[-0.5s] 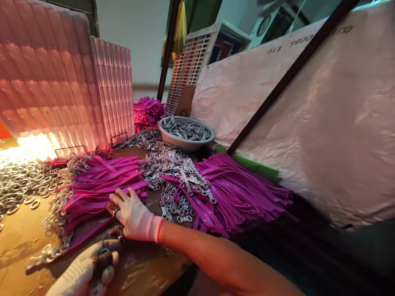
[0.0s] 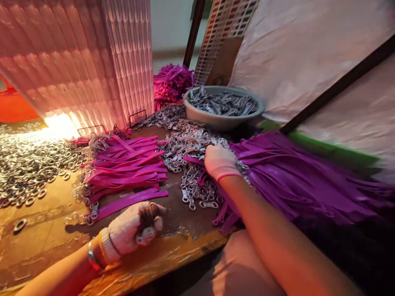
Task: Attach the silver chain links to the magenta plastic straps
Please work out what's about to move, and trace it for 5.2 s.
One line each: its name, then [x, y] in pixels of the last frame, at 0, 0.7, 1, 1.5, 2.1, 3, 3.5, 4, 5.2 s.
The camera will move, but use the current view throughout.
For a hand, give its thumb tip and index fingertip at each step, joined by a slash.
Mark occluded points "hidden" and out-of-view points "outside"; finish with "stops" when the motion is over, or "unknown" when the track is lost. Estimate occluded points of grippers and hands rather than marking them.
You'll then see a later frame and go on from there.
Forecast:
magenta plastic strap with clasp: [130, 200] [130, 200] [130, 200] [130, 200] [130, 200] [122, 202] [119, 207] [121, 207] [131, 229]
silver chain link: hidden [170, 186] [146, 217] [155, 213] [161, 220] [157, 219] [159, 222] [163, 220] hidden
left hand: [156, 210]/[161, 217] [148, 208]/[150, 215] [148, 215]/[146, 226] [154, 215]/[153, 226] [154, 212]/[151, 222] [151, 210]/[148, 228] [152, 237]/[152, 234] [151, 226]/[155, 231] [100, 219]/[112, 205]

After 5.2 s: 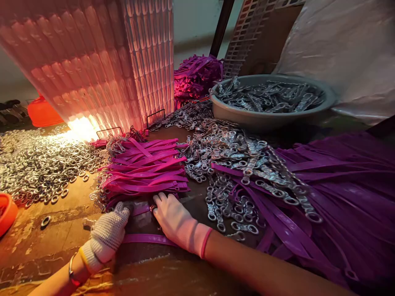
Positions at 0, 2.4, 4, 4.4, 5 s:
magenta plastic strap with clasp: [141, 209] hidden [103, 238] stops
right hand: [158, 220]/[158, 212] [139, 198]/[127, 191] [272, 150]/[275, 150] unknown

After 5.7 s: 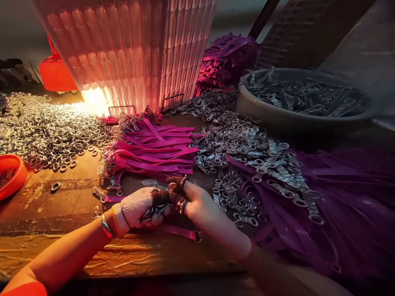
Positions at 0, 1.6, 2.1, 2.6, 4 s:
handful of silver rings: [154, 211] hidden hidden [67, 153] [145, 206]

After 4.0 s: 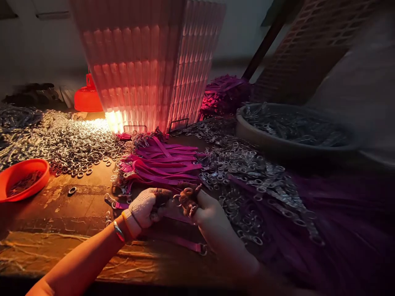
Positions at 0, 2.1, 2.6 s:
left hand: [173, 195]/[172, 199] [170, 183]/[168, 187] [177, 186]/[181, 181]
right hand: [180, 197]/[176, 188] [182, 230]/[171, 223] [214, 214]/[199, 206]

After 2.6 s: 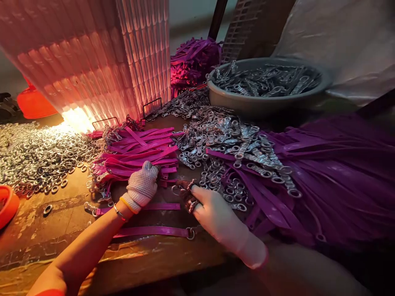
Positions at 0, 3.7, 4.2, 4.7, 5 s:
silver chain link: hidden [157, 217] [164, 215] [160, 211] [168, 210]
handful of silver rings: hidden hidden [141, 235] [146, 226] [148, 221]
left hand: [154, 178]/[158, 171] [150, 192]/[163, 204] [154, 211]/[157, 218] [151, 211]/[155, 214] [160, 201]/[159, 213]
right hand: [190, 199]/[176, 195] [157, 218]/[143, 200] [165, 216]/[149, 197] [173, 216]/[162, 210] [179, 213]/[176, 212]

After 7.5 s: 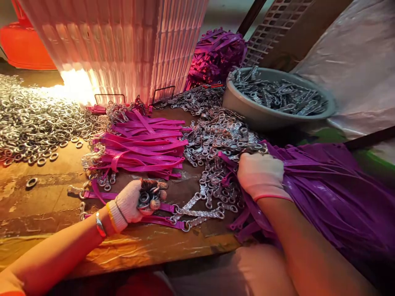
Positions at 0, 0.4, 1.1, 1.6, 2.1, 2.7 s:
silver chain link: hidden [257, 158] [173, 201] [172, 198] [170, 198] [173, 194]
handful of silver rings: [149, 197] [150, 200] [153, 206] [151, 206] [147, 201] [149, 208]
left hand: [157, 186]/[164, 187] [162, 190]/[161, 191] [171, 187]/[174, 190] [169, 184]/[168, 194] [158, 182]/[164, 185] [167, 189]/[171, 192]
right hand: [248, 161]/[244, 164] [258, 165]/[252, 165] [163, 193]/[159, 181] [161, 191]/[161, 184] [163, 186]/[165, 177] [168, 185]/[169, 175]

